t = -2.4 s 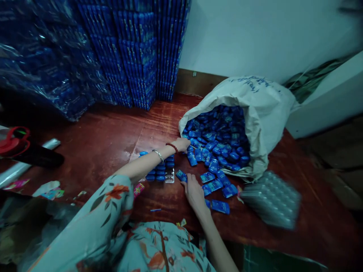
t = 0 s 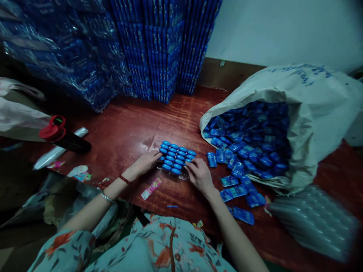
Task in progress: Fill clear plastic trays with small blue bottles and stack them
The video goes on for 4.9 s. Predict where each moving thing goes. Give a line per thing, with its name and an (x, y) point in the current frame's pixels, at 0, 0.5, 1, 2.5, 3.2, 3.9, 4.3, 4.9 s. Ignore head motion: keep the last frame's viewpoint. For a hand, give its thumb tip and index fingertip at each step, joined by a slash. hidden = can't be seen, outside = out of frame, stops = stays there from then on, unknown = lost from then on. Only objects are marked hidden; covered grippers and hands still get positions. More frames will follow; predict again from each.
small blue bottle: (189, 161) (189, 153) hidden (188, 154) stops
small blue bottle: hidden hidden hidden (157, 168) (159, 160) stops
small blue bottle: hidden hidden hidden (192, 166) (186, 161) stops
small blue bottle: hidden hidden hidden hidden hidden hidden (204, 168) (199, 160)
left hand: (157, 158)/(161, 159) (157, 157)/(157, 157) (171, 143)/(169, 134) (161, 171)/(157, 167) (155, 162)/(157, 163) (156, 162)/(159, 165) (152, 166)/(162, 157) (200, 178)/(207, 166)
right hand: (186, 167)/(183, 163) (187, 160)/(184, 155) (176, 147)/(179, 137) (196, 169)/(193, 165) (189, 166)/(183, 166) (229, 211)/(240, 198) (206, 178)/(212, 168) (213, 172)/(211, 164)

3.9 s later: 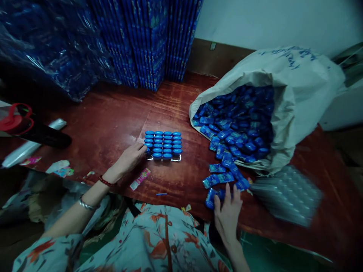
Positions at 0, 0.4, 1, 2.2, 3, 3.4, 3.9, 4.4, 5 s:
small blue bottle: hidden hidden hidden (161, 174) (161, 176) (155, 173) (155, 172) (141, 154) (146, 154)
small blue bottle: hidden hidden (201, 158) (190, 170) (186, 173) (182, 172) (180, 173) (182, 157) (181, 157)
small blue bottle: hidden (193, 156) (189, 148) stops
left hand: (145, 153)/(148, 155) (141, 157)/(150, 147) (190, 166)/(196, 154) (160, 178)/(159, 170) (157, 177)/(157, 172) (153, 173)/(155, 171) (153, 174)/(151, 165) (138, 156)/(137, 149) (140, 159)/(147, 156)
right hand: (216, 195)/(226, 182) (195, 165)/(201, 156) (202, 159)/(200, 152) (190, 175)/(193, 168) (188, 175)/(188, 169) (184, 172)/(184, 170) (181, 175)/(184, 166) (185, 161)/(182, 154) (187, 162)/(180, 155)

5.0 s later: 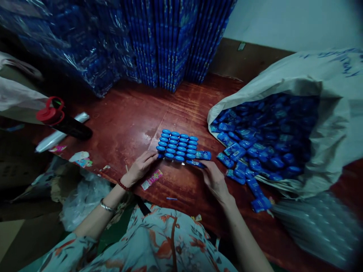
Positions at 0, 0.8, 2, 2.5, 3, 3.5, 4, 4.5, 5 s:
clear plastic tray of blue bottles: (177, 147) (178, 146) hidden hidden (156, 130) (157, 120) (158, 114) stops
clear plastic tray: (321, 227) (321, 227) (321, 227) (321, 227) (321, 227) (321, 227) (321, 227) (328, 217) (323, 221)
right hand: (202, 169)/(196, 161) (193, 163)/(188, 163) unknown

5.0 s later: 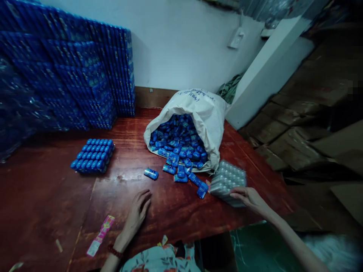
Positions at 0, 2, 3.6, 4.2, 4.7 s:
clear plastic tray: (229, 181) (136, 202) (135, 220) (130, 224) (119, 230)
left hand: (148, 200)/(151, 194) (138, 198)/(140, 184) (150, 207)/(150, 194) (143, 201)/(146, 193) (130, 166)/(135, 163)
right hand: (229, 193)/(230, 197) (186, 126)/(186, 127) (159, 138)/(160, 135) (147, 160)/(144, 160) (141, 176)/(139, 172)

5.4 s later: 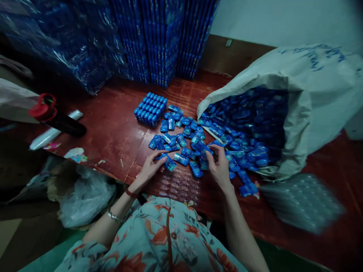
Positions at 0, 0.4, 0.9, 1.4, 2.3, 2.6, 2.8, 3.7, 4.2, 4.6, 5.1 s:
clear plastic tray: (179, 185) (179, 185) (179, 185) (179, 185) (179, 185) (179, 185) (179, 185) (172, 175) stops
small blue bottle: (166, 161) (173, 167) (180, 169) (177, 166) (168, 159) stops
small blue bottle: (207, 150) (196, 172) (191, 170) (187, 167) (179, 161) stops
small blue bottle: hidden hidden hidden hidden (162, 152) (157, 150) (168, 166) (165, 164) stops
small blue bottle: hidden hidden hidden hidden (194, 150) (196, 170) (186, 170) (176, 166) stops
small blue bottle: hidden hidden hidden hidden hidden hidden hidden hidden (155, 141) (149, 167) (166, 173)
small blue bottle: hidden hidden hidden hidden hidden hidden hidden hidden (170, 147) (187, 170) (178, 175)
left hand: (167, 157)/(168, 152) (169, 171)/(170, 163) (170, 172)/(179, 170) (173, 167)/(180, 165) (163, 157)/(165, 150) (155, 154)/(154, 150) (163, 168)/(164, 161) (164, 167)/(173, 162) (160, 142)/(159, 135) (151, 165)/(149, 159) (165, 174)/(170, 172)
right hand: (207, 152)/(208, 145) (197, 178)/(193, 171) (194, 176)/(184, 171) (188, 170)/(180, 166) (195, 153)/(194, 149) (197, 173)/(193, 165) (188, 173)/(182, 169) (181, 168)/(178, 158) (175, 146)/(170, 144) (193, 170)/(191, 164) (179, 172)/(172, 170)

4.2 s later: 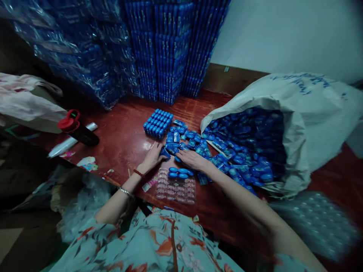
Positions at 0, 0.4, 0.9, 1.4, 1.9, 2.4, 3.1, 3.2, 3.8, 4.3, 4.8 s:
clear plastic tray: (176, 186) (176, 186) (176, 188) (175, 185) (175, 185) (178, 184) (176, 178) (178, 179) (176, 177) (176, 177) (178, 173)
small blue bottle: (164, 153) (161, 174) (175, 182) (175, 174) stops
small blue bottle: (178, 158) (196, 178) (186, 183) (185, 178) stops
small blue bottle: hidden (173, 154) (173, 154) (173, 154) (157, 155) (170, 184) (173, 177) stops
small blue bottle: hidden hidden hidden (194, 164) (201, 183) (183, 186) (184, 178) stops
small blue bottle: hidden (159, 153) (159, 153) (159, 153) (159, 153) (159, 153) (159, 153) (159, 153) (159, 153) (164, 181) (172, 178)
small blue bottle: hidden hidden hidden hidden hidden (201, 175) (201, 175) (202, 176) (203, 180) (183, 184) (182, 180)
left hand: (166, 154)/(166, 147) (158, 175)/(156, 170) (171, 186)/(176, 184) (171, 157)/(174, 153) (159, 157)/(160, 152) (167, 185)/(173, 180) (170, 183)/(178, 178) (171, 183)/(177, 176) (160, 154)/(161, 149) (162, 184)/(163, 181) (168, 180)/(172, 179)
right hand: (180, 158)/(176, 156) (198, 182)/(196, 177) (184, 184)/(178, 182) (197, 172)/(186, 164) (204, 185)/(204, 178) (186, 188)/(182, 184) (193, 182)/(189, 173) (203, 175)/(202, 168) (203, 179)/(202, 173) (185, 187)/(180, 182) (182, 184)/(179, 177)

